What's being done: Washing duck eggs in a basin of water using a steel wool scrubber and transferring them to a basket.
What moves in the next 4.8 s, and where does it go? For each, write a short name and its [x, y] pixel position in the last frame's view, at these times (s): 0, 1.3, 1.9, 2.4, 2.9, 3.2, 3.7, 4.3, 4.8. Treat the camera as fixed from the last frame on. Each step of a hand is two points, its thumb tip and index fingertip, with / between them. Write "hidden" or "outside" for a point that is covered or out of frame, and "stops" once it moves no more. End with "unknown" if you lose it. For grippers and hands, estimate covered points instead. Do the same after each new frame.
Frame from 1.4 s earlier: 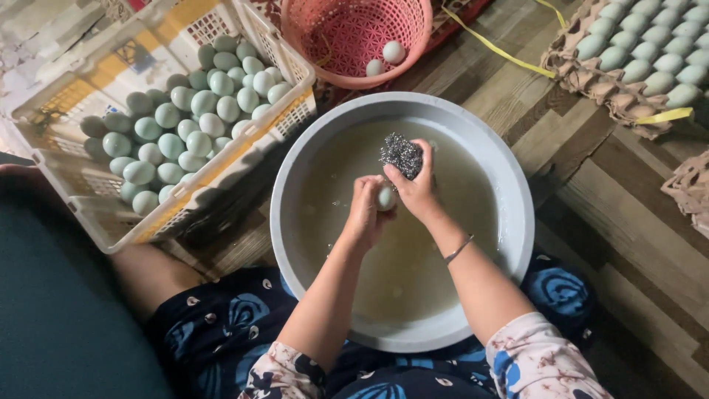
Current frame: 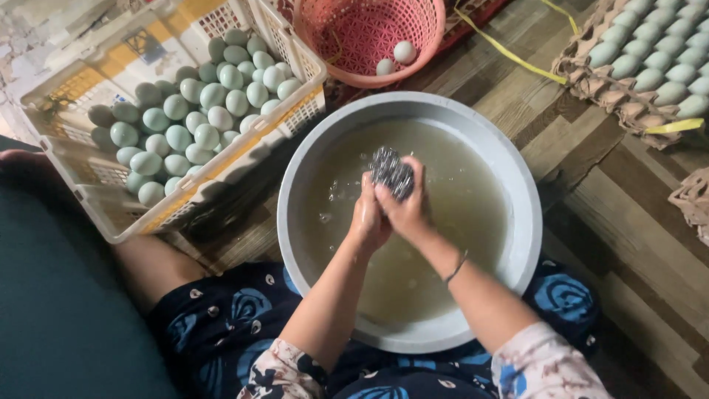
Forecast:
steel wool scrubber: [391, 173] [420, 164] [389, 177] [406, 165] [400, 167] [421, 155] [399, 175] [410, 160] [388, 176]
pale blue duck egg: hidden [383, 191] [387, 198] [391, 203] [388, 204] [385, 197] [378, 190] [391, 199] [393, 203]
left hand: [368, 167]/[394, 175] [370, 178]/[391, 185] [379, 179]/[393, 185] [388, 181]/[398, 187] [387, 181]/[396, 185] [378, 175]/[397, 187] [365, 174]/[385, 179] [386, 179]/[399, 187] [378, 177]/[394, 186]
right hand: [380, 185]/[406, 158] [408, 178]/[428, 150] [377, 194]/[405, 163] [390, 174]/[409, 158] [388, 177]/[409, 154] [404, 167]/[440, 141] [384, 192]/[417, 162] [399, 169]/[414, 159] [376, 189]/[403, 159]

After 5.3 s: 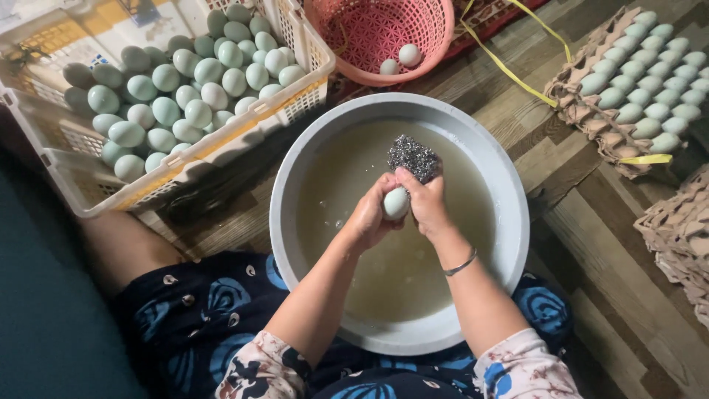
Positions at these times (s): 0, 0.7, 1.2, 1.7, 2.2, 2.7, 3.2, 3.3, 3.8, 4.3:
steel wool scrubber: [413, 158] [393, 175] [403, 162] [390, 180] [401, 165] [395, 175] [403, 165] [407, 164] [416, 157] [413, 164]
pale blue duck egg: [395, 203] [392, 199] [390, 196] [391, 198] [392, 200] [391, 200] [390, 200] [391, 201] [385, 193] [379, 185]
left hand: [395, 181]/[397, 190] [375, 169]/[388, 176] [383, 173]/[391, 174] [377, 174]/[394, 184] [383, 176]/[392, 181] [381, 172]/[403, 182] [383, 177]/[393, 185] [387, 176]/[394, 181] [389, 177]/[378, 179] [378, 171]/[382, 175]
right hand: [396, 166]/[414, 154] [378, 186]/[407, 160] [394, 170]/[410, 156] [375, 196]/[401, 164] [388, 175]/[406, 157] [380, 189]/[407, 163] [385, 167]/[395, 164] [374, 162]/[403, 169] [397, 171]/[431, 145] [400, 173]/[422, 153]

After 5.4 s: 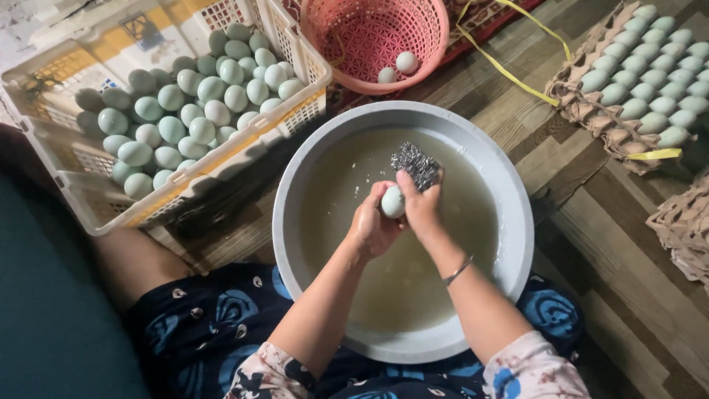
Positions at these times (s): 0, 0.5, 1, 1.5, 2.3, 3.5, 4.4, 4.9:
steel wool scrubber: [415, 166] [400, 176] [399, 178] [416, 182] [413, 170] [417, 163] [398, 171] [411, 164]
pale blue duck egg: [392, 202] [389, 204] [386, 206] [378, 193] [397, 203] [394, 200] [388, 201] [394, 204]
left hand: [382, 183]/[395, 186] [374, 179]/[392, 187] [373, 182]/[392, 194] [369, 171]/[382, 186] [382, 182]/[396, 191] [389, 179]/[392, 185] stops
right hand: [403, 173]/[427, 161] [387, 183]/[416, 164] [385, 189]/[413, 164] [407, 195]/[420, 167] [392, 170]/[418, 164] [397, 177]/[431, 149] [385, 179]/[407, 164] [396, 174]/[428, 155]

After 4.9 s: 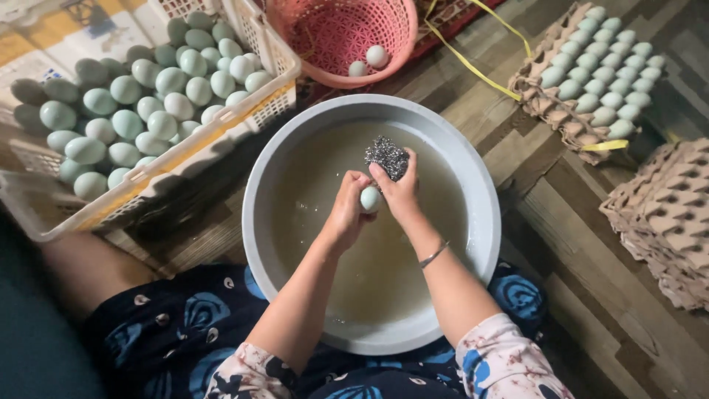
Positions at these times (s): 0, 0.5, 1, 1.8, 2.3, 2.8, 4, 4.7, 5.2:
steel wool scrubber: [387, 158] [397, 160] [405, 161] [406, 167] [405, 171] [402, 175] [398, 171] [403, 177] hidden
pale blue duck egg: [370, 198] hidden hidden [216, 86] [214, 91] hidden [218, 41] stops
left hand: [365, 178]/[368, 184] [359, 208]/[367, 192] [394, 207]/[402, 203] [233, 98]/[220, 73] [224, 102]/[221, 86] [236, 50]/[219, 38] [196, 24]/[209, 40] [338, 164]/[338, 156] [370, 266]/[366, 271]
right hand: [372, 168]/[402, 150] [396, 190]/[410, 161] [396, 174]/[418, 149] [395, 179]/[415, 154] [393, 183]/[411, 161] [392, 187]/[407, 163] [389, 182]/[403, 161] [397, 190]/[408, 165] [397, 192]/[413, 161]

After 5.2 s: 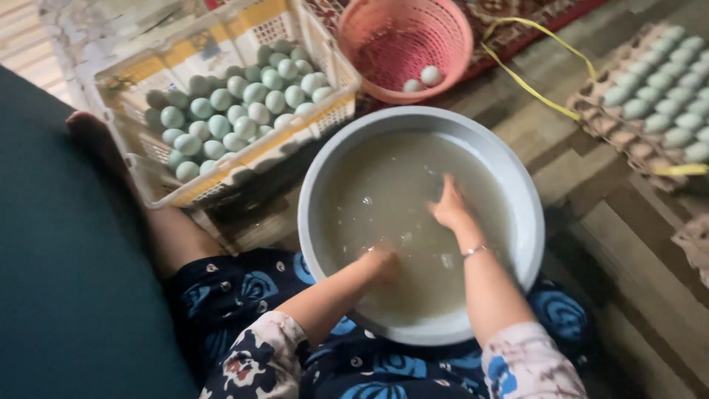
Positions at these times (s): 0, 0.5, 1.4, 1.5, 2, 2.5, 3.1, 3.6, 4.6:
steel wool scrubber: hidden hidden [409, 181] [407, 182] [426, 167] [406, 177] [397, 182] [423, 164] [427, 164]
pale greenish duck egg: hidden hidden [392, 191] [394, 192] [406, 199] hidden hidden [401, 196] [404, 197]
left hand: [398, 272]/[395, 278] [378, 264]/[380, 260] [386, 171]/[404, 176] [389, 175]/[405, 181] [398, 183]/[409, 187] [395, 174]/[412, 177] [397, 177]/[404, 185] stops
right hand: [429, 205]/[447, 177] [423, 207]/[439, 181] [394, 193]/[419, 172] [391, 188]/[419, 169] [409, 168]/[429, 166] [392, 187]/[420, 165] [385, 196]/[410, 168] [411, 171]/[435, 157] [415, 168]/[427, 163]

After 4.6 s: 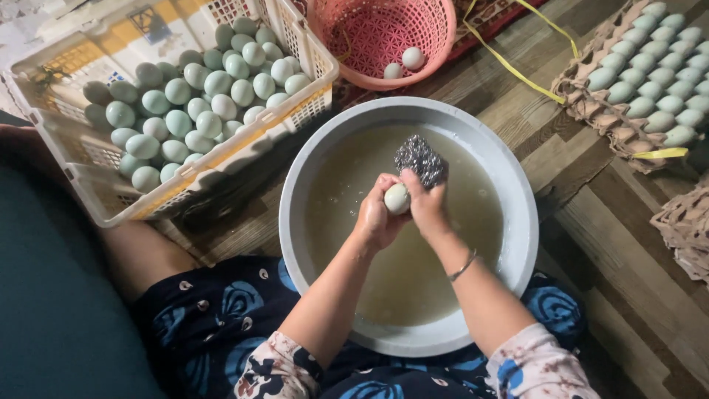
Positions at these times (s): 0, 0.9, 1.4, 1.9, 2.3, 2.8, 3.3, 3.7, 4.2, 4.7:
steel wool scrubber: [421, 162] [416, 161] [398, 178] [426, 157] [414, 169] [395, 179] [415, 163] [400, 173] [414, 159] [393, 175]
pale greenish duck egg: [397, 198] [394, 199] [393, 196] [391, 194] [383, 188] [388, 192] [394, 197] [387, 194] [396, 195] hidden
left hand: [390, 180]/[400, 185] [379, 173]/[397, 182] [372, 173]/[394, 182] [393, 171]/[392, 184] [375, 174]/[383, 181] [386, 185]/[400, 186] [391, 182]/[401, 187] [390, 181]/[397, 186] [394, 177]/[400, 179] [390, 173]/[401, 180]
right hand: [408, 168]/[420, 160] [390, 166]/[400, 156] [383, 191]/[410, 162] [406, 173]/[440, 145] [403, 178]/[432, 157] [384, 188]/[409, 162] [405, 172]/[431, 157] [388, 184]/[415, 163] [403, 166]/[411, 157] [380, 193]/[405, 159]

